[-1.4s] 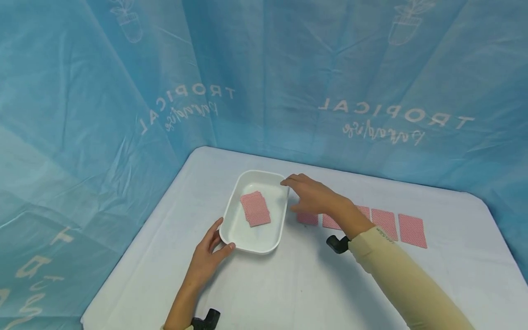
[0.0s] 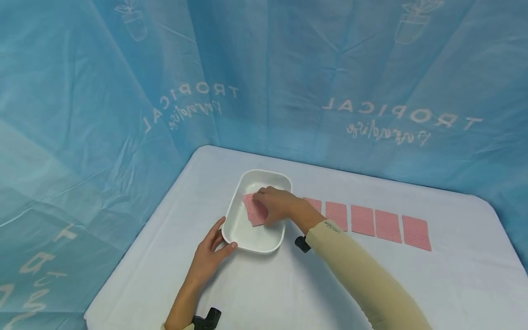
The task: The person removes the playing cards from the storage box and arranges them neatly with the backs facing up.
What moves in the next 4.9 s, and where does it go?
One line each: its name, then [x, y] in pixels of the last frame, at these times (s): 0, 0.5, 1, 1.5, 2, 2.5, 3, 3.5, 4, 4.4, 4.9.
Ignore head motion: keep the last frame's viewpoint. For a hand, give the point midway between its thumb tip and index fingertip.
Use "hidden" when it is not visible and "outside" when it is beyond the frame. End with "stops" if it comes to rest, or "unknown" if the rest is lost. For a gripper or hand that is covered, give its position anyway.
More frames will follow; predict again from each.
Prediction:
red-backed playing card: [258, 211] [258, 211] [259, 212] [261, 206] [264, 207] [267, 201] [278, 195] [287, 191] [301, 196] [311, 199] [321, 202]
right hand: [260, 211] [257, 212] [257, 213] [261, 209] [263, 211] [266, 204] [275, 198] [285, 196] [297, 200] [308, 202] [320, 205]

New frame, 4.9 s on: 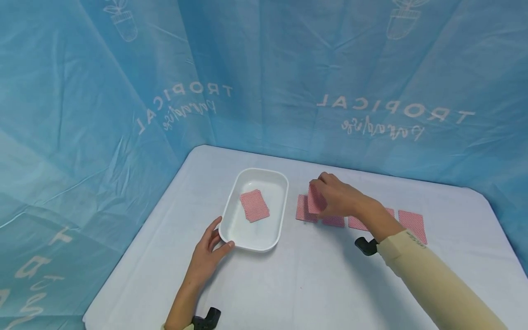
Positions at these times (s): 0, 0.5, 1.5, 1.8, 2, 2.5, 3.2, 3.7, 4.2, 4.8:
red-backed playing card: [317, 199] [329, 203] [346, 205] [352, 208] [355, 207] [365, 210] [379, 213] [387, 215] [395, 215] [407, 218]
right hand: [316, 202] [327, 206] [344, 209] [349, 209] [353, 210] [364, 214] [377, 216] [384, 218] [392, 219] [404, 223]

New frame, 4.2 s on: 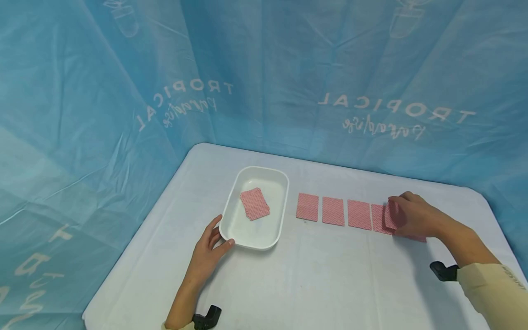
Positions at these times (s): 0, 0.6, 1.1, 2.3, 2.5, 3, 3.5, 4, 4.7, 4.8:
red-backed playing card: [395, 214] [408, 217] [421, 221] [439, 229] [439, 230] [439, 231] stops
right hand: [392, 219] [404, 222] [419, 228] [438, 234] [439, 235] [436, 232] [421, 223] [398, 216] [375, 217] [372, 216]

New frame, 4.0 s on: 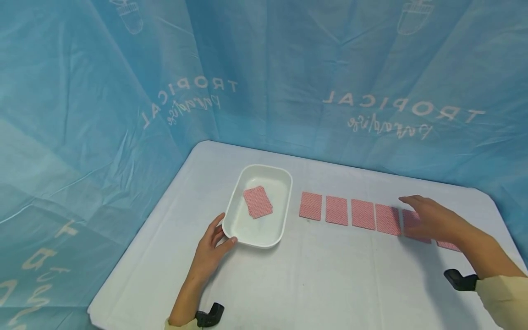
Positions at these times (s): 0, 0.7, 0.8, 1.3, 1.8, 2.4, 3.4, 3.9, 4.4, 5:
right hand: [403, 217] [379, 217] [376, 216] [360, 210] [344, 203] [329, 194] [298, 188] [279, 191] [265, 197] [255, 206]

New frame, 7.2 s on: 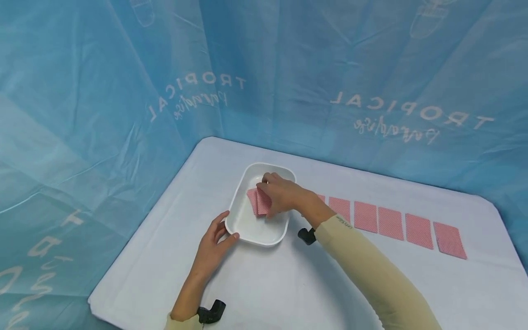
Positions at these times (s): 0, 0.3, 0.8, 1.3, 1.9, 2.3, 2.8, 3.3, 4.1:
red-backed playing card: [265, 200] [265, 198] [270, 194] [278, 192] [283, 196] [285, 199] [286, 202] [292, 202] [305, 200]
right hand: [263, 203] [263, 201] [267, 197] [275, 196] [281, 199] [282, 201] [282, 203] [287, 203] [301, 202]

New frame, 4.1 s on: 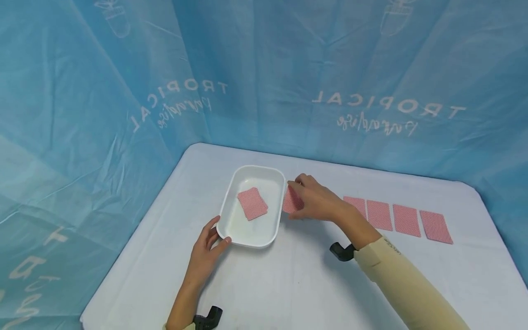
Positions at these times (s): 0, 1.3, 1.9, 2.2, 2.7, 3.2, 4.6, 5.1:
red-backed playing card: [292, 199] [296, 233] [296, 234] [297, 236] [304, 241] stops
right hand: [289, 201] [292, 234] [291, 238] [293, 239] [294, 220] [279, 208] [252, 213] [250, 214]

